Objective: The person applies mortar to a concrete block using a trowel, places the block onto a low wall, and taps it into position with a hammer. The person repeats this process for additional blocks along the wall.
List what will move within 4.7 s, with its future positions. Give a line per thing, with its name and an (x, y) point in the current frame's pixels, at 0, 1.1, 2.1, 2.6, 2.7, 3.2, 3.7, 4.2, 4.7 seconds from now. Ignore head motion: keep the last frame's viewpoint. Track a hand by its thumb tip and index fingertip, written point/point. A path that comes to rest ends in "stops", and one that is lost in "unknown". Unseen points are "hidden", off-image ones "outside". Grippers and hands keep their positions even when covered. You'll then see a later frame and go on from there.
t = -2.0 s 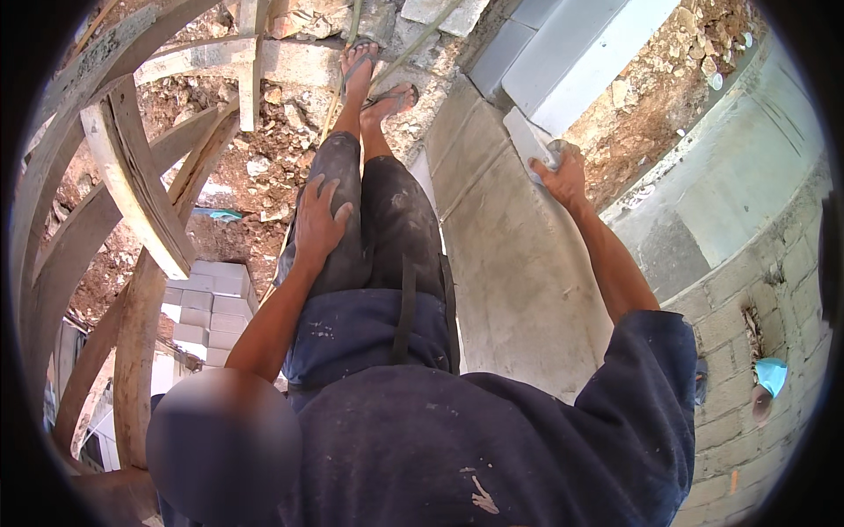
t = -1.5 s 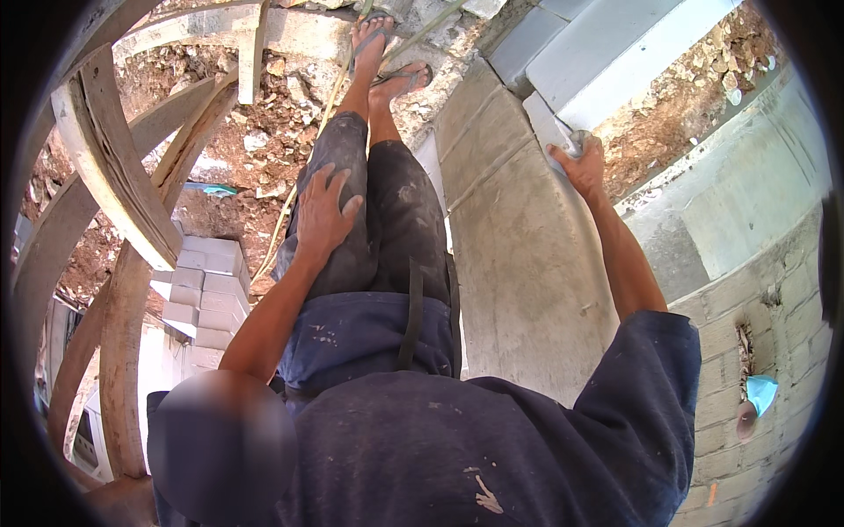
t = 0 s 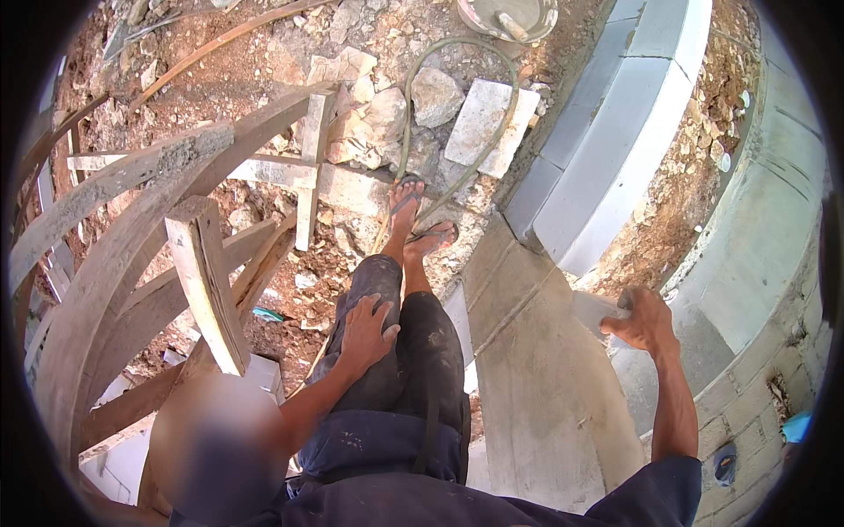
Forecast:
small cut white concrete block: (597, 314) (540, 91) outside outside outside outside outside outside outside
mortar-covered trowel: (512, 26) (512, 26) (508, 23) (496, 31) (480, 33) (506, 20) (487, 17) (494, 21) (475, 27)
left hand: (394, 330)/(389, 304) (531, 68)/(521, 93) outside outside outside outside outside outside outside
right hand: (608, 329)/(626, 312) (586, 97)/(579, 104) (521, 57)/(532, 66) (495, 72)/(510, 72) (473, 77)/(493, 75) (503, 48)/(512, 55) (478, 64)/(497, 58) (495, 50)/(503, 55) (468, 64)/(486, 64)

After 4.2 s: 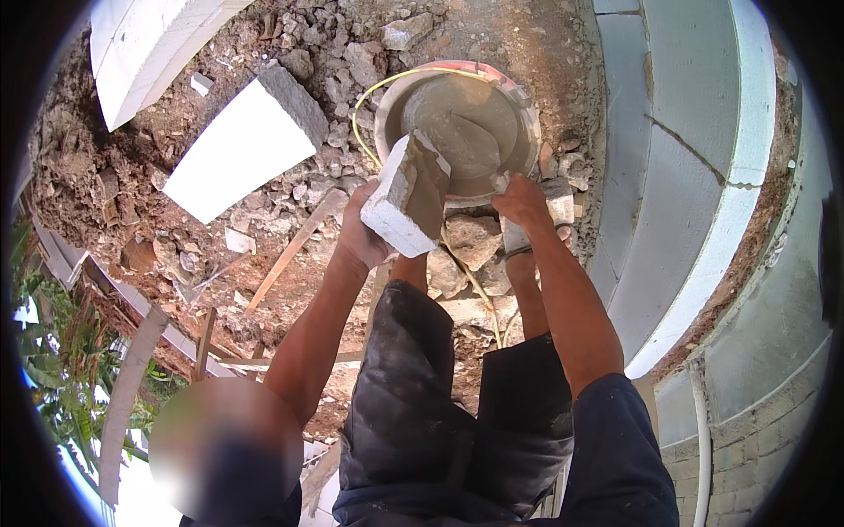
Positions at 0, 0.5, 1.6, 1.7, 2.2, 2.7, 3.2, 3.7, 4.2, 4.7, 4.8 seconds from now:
small cut white concrete block: (406, 194) (418, 189) (406, 179) (396, 175) (393, 168) (379, 167) (393, 161) (399, 159) (393, 160) (402, 156) (399, 155)
mortar-covered trowel: (475, 149) (464, 230) (488, 154) (487, 150) (483, 152) (482, 156) (477, 171) (427, 215) (475, 150) (417, 189) (433, 211)
left hand: (372, 182)/(403, 181) (392, 177)/(422, 172) (400, 219)/(363, 179) (394, 216)/(357, 180) (374, 219)/(353, 164) (351, 210)/(336, 146) (365, 191)/(366, 128) (376, 192)/(371, 114) (365, 195)/(352, 136) (391, 189)/(348, 112) (389, 190)/(342, 112)
right hand: (497, 205)/(509, 188) (476, 300)/(492, 285) (495, 225)/(511, 216) (496, 216)/(510, 210) (491, 207)/(506, 204) (477, 205)/(493, 205) (478, 236)/(488, 221) (441, 278)/(454, 258) (488, 205)/(494, 204) (441, 264)/(450, 242) (455, 269)/(468, 251)

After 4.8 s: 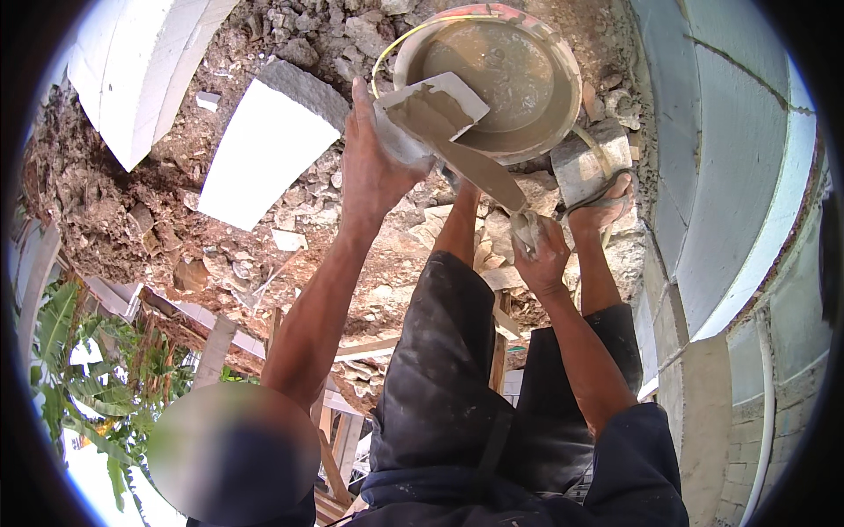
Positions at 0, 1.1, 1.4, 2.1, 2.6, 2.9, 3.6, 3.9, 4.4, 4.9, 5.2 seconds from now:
small cut white concrete block: (429, 116) (439, 113) (440, 111) (442, 112) (659, 415) (716, 467) (716, 418) (720, 431) (727, 435) (725, 412) (715, 379)
mortar-covered trowel: (480, 171) (524, 98) (504, 102) (493, 122) (567, 285) (586, 322) (635, 416) (714, 429) (717, 429) (708, 411) (618, 371)
left hand: (427, 156)/(353, 82) (429, 165)/(378, 83) (432, 160)/(381, 77) (422, 182)/(369, 89) (527, 478)/outside (689, 487)/(730, 496) (734, 418)/(721, 427) (733, 430)/(726, 440) (747, 432)/(729, 452) (716, 414)/(745, 407) (713, 384)/(740, 382)
right hand: (516, 232)/(527, 211) (524, 166)/(542, 153) (529, 187)/(539, 167) (501, 198)/(521, 184) (550, 310)/(564, 293) (563, 353)/(567, 341) (643, 420)/(643, 416) (709, 430)/(710, 423) (720, 432)/(719, 425) (714, 409)/(708, 413) (620, 377)/(619, 365)

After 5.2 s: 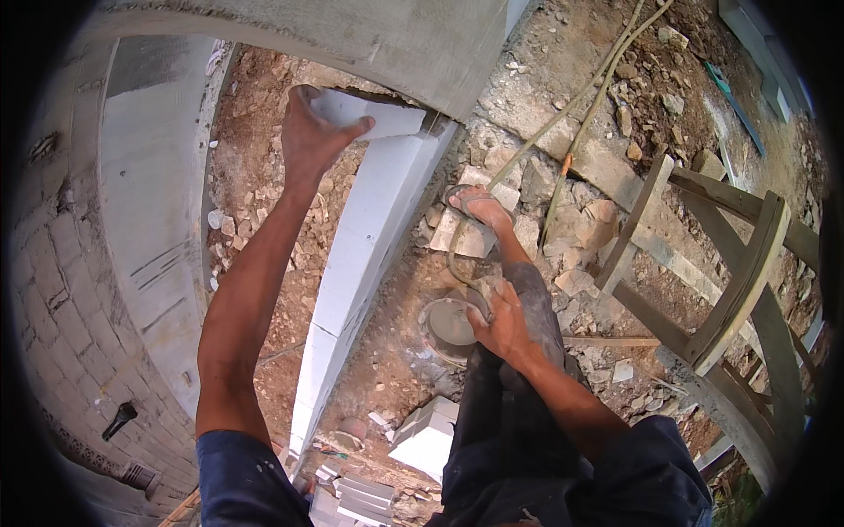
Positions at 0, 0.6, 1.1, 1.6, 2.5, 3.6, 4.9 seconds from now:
small cut white concrete block: (367, 116) (414, 117) (428, 121) (426, 124) (422, 129) (420, 112) (408, 120)
mortar-covered trowel: (477, 298) (459, 320) (461, 311) (463, 311) (458, 119) (462, 130) (558, 233)
left hand: (369, 122)/(313, 95) (417, 124)/(376, 94) (429, 131)/(398, 102) (432, 132)/(397, 103) (409, 114)/(395, 103) (421, 105)/(405, 100) (400, 102)/(379, 100)
right hand: (470, 310)/(480, 287) (467, 340)/(479, 326) (465, 338)/(478, 328) (469, 335)/(479, 325) (447, 127)/(448, 139) (456, 114)/(455, 120) (541, 247)/(544, 247)

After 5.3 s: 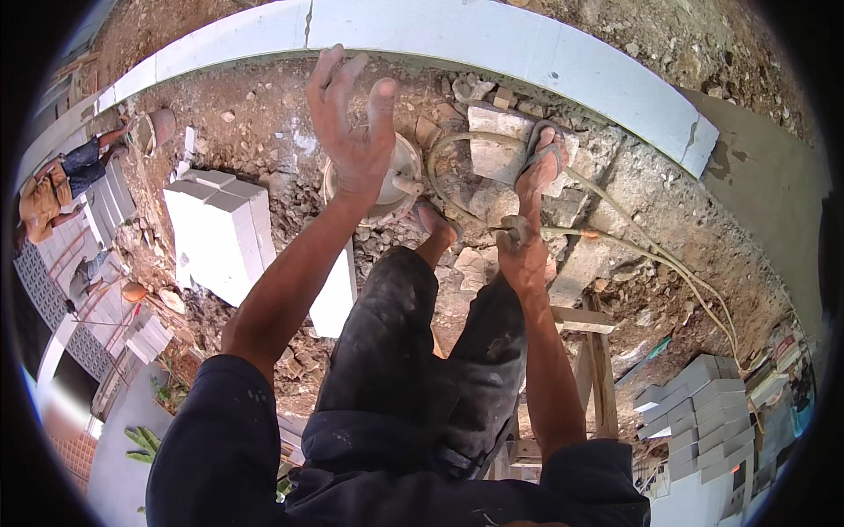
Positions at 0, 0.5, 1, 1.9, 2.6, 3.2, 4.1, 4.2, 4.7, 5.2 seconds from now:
mortar-covered trowel: (509, 232) (401, 175) (408, 165) (410, 210) (690, 153) (699, 154) (695, 149) (679, 140) (702, 154) (701, 162)
left hand: (395, 87)/(365, 59) (326, 299)/(318, 295) (374, 298)/(367, 289) (348, 307)/(347, 303) (323, 280)/(322, 267) (337, 282)/(337, 268) (341, 276)/(340, 261) (342, 278)/(340, 264) (343, 270)/(340, 254) (365, 285)/(364, 273)
right hand: (497, 237)/(504, 225) (400, 198)/(420, 174) (429, 205)/(427, 170) (453, 283)/(463, 267) (638, 198)/(637, 214) (649, 215)/(650, 228) (631, 199)/(637, 215) (613, 175)/(622, 190) (645, 212)/(651, 221) (666, 219)/(664, 222)

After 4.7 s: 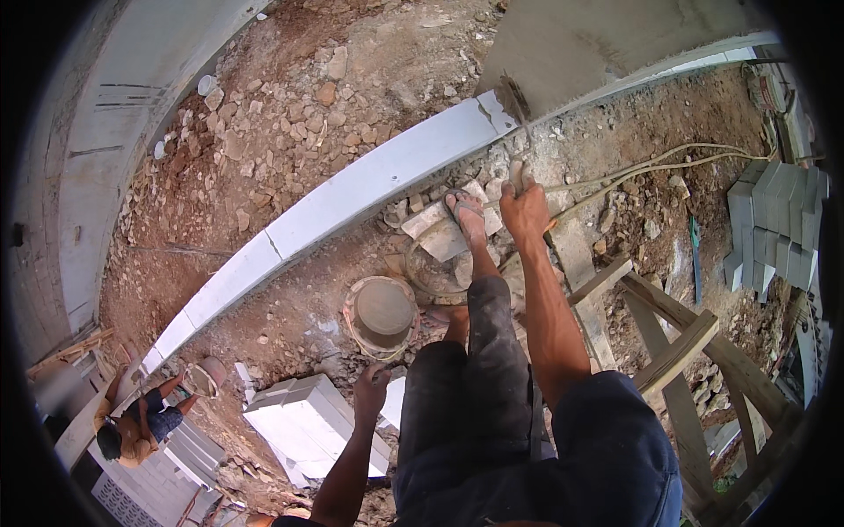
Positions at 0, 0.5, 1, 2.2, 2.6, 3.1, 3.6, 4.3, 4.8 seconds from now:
mortar-covered trowel: (518, 105) (521, 111) (523, 118) (413, 271) (390, 313) (394, 309) (394, 309) hidden hidden
left hand: (389, 373)/(383, 366) (409, 373)/(406, 368) (406, 376)/(402, 371) (464, 406)/(454, 396) (479, 417)/(467, 406) (437, 435)/(433, 430) (340, 387)/(338, 382) (470, 293)/(461, 289) (674, 131)/(654, 134)
right hand: (505, 184)/(523, 182) (521, 172)/(531, 172) (513, 179)/(523, 182) (450, 327)/(462, 314) (425, 335)/(431, 318) (535, 281)/(542, 277) (549, 364)/(553, 370) (598, 262)/(598, 263) (650, 261)/(644, 275)

